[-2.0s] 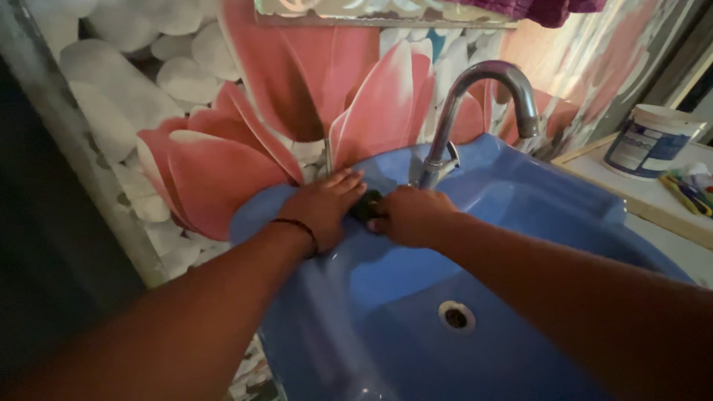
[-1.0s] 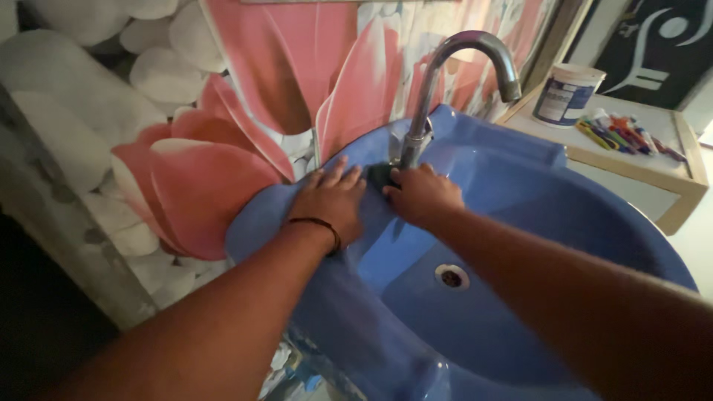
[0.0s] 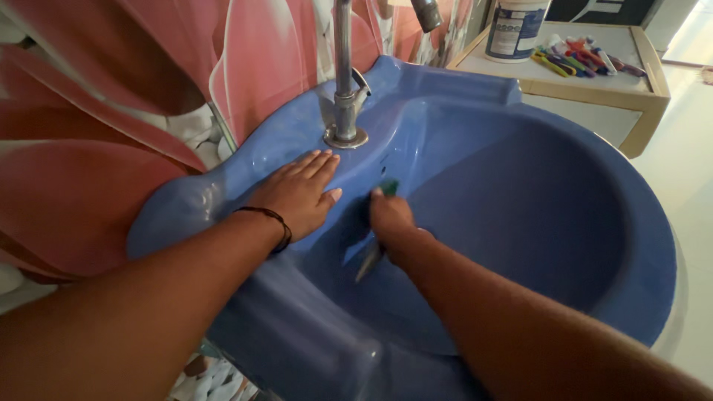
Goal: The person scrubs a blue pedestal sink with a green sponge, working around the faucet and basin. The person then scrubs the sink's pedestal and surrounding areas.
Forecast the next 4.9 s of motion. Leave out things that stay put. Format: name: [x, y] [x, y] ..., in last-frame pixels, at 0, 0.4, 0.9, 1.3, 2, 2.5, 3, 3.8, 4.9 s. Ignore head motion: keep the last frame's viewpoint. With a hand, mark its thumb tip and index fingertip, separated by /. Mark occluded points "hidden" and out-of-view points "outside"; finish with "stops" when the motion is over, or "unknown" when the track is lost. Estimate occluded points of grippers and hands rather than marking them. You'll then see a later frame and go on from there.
green scrub sponge with grey handle: [381, 203] [372, 185] [361, 216] [355, 201] [344, 204] [341, 229] [349, 225] [398, 191] [405, 189]
left hand: [336, 191]/[334, 156] [337, 191]/[334, 156] [335, 184]/[334, 157] [333, 184]/[334, 156] [327, 181]/[332, 157] [326, 183]/[333, 164] [327, 175]/[333, 161] [383, 167]/[405, 137] [394, 152]/[406, 127]
right hand: [376, 183]/[375, 202] [375, 174]/[372, 188] [369, 191]/[364, 207] [368, 181]/[351, 204] [350, 192]/[339, 211] [344, 210]/[333, 230] [352, 226]/[342, 238] [402, 199]/[389, 197] [418, 199]/[405, 180]

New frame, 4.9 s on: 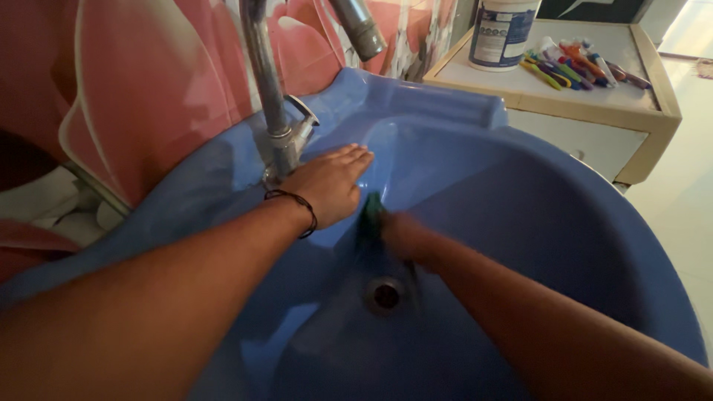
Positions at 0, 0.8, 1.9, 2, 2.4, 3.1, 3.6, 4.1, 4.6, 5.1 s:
green scrub sponge with grey handle: [372, 222] [390, 208] [404, 232] [409, 242] [436, 206] [436, 219] [453, 253] [412, 240] [464, 330] [476, 341]
left hand: [351, 187]/[366, 154] [354, 185]/[367, 156] [359, 182]/[363, 172] [356, 185]/[363, 176] [402, 197]/[392, 197] [427, 225]/[401, 223] [450, 269]/[440, 266] [416, 261]/[399, 258] [451, 343]/[432, 327] [460, 347]/[443, 332]
right hand: [386, 234]/[373, 209] [406, 218]/[387, 201] [422, 246]/[412, 223] [419, 250]/[413, 223] [452, 218]/[445, 224] [527, 218]/[518, 214] [484, 258]/[483, 256] [502, 284]/[491, 286] [506, 283]/[500, 281] [506, 297]/[497, 295]

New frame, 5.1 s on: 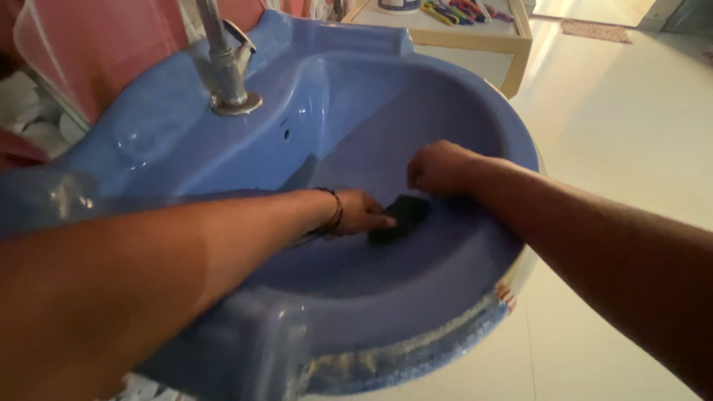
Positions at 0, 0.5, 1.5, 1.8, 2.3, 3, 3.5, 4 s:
green scrub sponge with grey handle: [399, 218] [355, 201] [385, 165] [420, 169] [437, 142] [403, 145] [347, 141] [426, 123]
left hand: [387, 222]/[375, 221] [355, 210]/[335, 204] [389, 177]/[371, 179] [414, 180]/[408, 178] [439, 152]/[429, 157] [407, 152]/[395, 162] [357, 152]/[346, 160] [428, 140]/[414, 136]
right hand: [416, 182]/[411, 185] [419, 191]/[416, 195] [458, 137]/[439, 140] [468, 137]/[446, 91] [465, 132]/[479, 80] [473, 89]/[473, 69] [461, 91]/[480, 70] [464, 91]/[479, 77]

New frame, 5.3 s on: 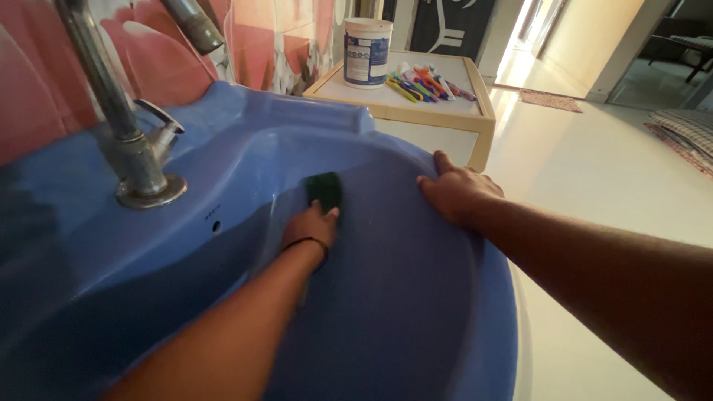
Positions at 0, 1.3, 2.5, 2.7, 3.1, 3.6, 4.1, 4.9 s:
green scrub sponge with grey handle: [324, 194] [409, 283] [369, 318] [369, 303] [351, 278] [394, 292] [360, 295] [345, 307]
left hand: [336, 208]/[317, 199] [411, 291]/[391, 293] [345, 317]/[322, 316] [347, 303]/[330, 309] [353, 264]/[359, 268] [371, 274]/[384, 275] [349, 316]/[357, 274] [331, 312]/[341, 308]
right hand: [417, 177]/[439, 151] [432, 237]/[420, 229] [407, 318]/[383, 301] [405, 317]/[384, 289] [362, 252]/[379, 278] [371, 283]/[374, 285] [379, 308]/[373, 278] [354, 321]/[366, 313]

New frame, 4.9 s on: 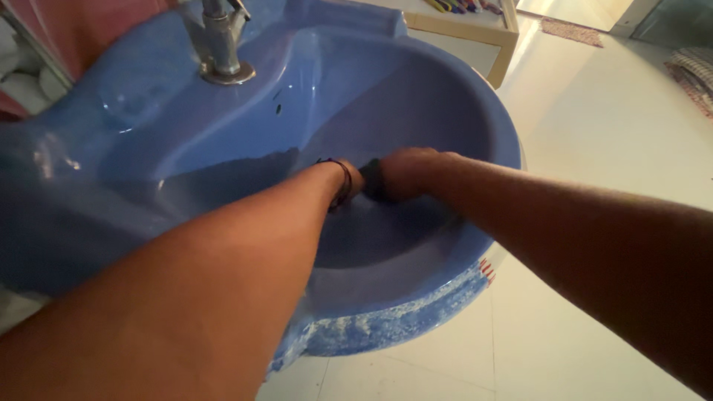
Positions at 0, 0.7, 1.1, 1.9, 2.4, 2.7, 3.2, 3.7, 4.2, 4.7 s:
green scrub sponge with grey handle: [374, 180] [352, 239] [293, 246] [243, 226] [231, 220] [230, 218] [221, 221] [237, 215] [216, 219] [210, 220]
left hand: [359, 192]/[366, 192] [246, 228]/[240, 219] [195, 211]/[194, 207] [162, 183]/[173, 187] [158, 181]/[172, 184] [156, 184]/[175, 184] [155, 180]/[173, 179] [156, 183]/[174, 186] [158, 179]/[174, 179] [158, 176]/[167, 183]
right hand: [383, 189]/[390, 187] [363, 236]/[342, 246] [310, 248]/[272, 248] [272, 226]/[227, 232] [268, 218]/[227, 221] [268, 226]/[235, 230] [267, 229]/[210, 222] [269, 220]/[244, 212] [249, 223]/[198, 215] [231, 236]/[222, 230]

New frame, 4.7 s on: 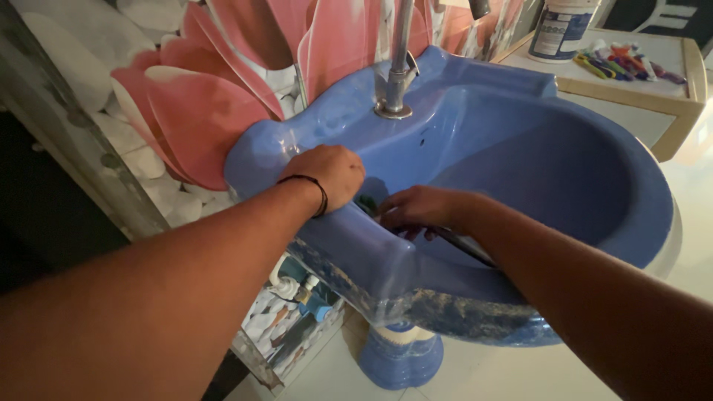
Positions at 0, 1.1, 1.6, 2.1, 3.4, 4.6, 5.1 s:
green scrub sponge with grey handle: [373, 209] [383, 213] [487, 259] [448, 253] [526, 265] [448, 278] [440, 273]
left hand: [359, 168]/[358, 175] [355, 165]/[355, 173] [350, 169]/[348, 177] [392, 202]/[383, 201] [428, 244]/[414, 231] [423, 243]/[415, 230] [423, 240]/[412, 225]
right hand: [386, 224]/[377, 220] [384, 204]/[378, 213] [489, 264]/[490, 268] [450, 245]/[445, 249] [544, 294]/[532, 292] [461, 320]/[451, 309] [455, 307]/[451, 296]

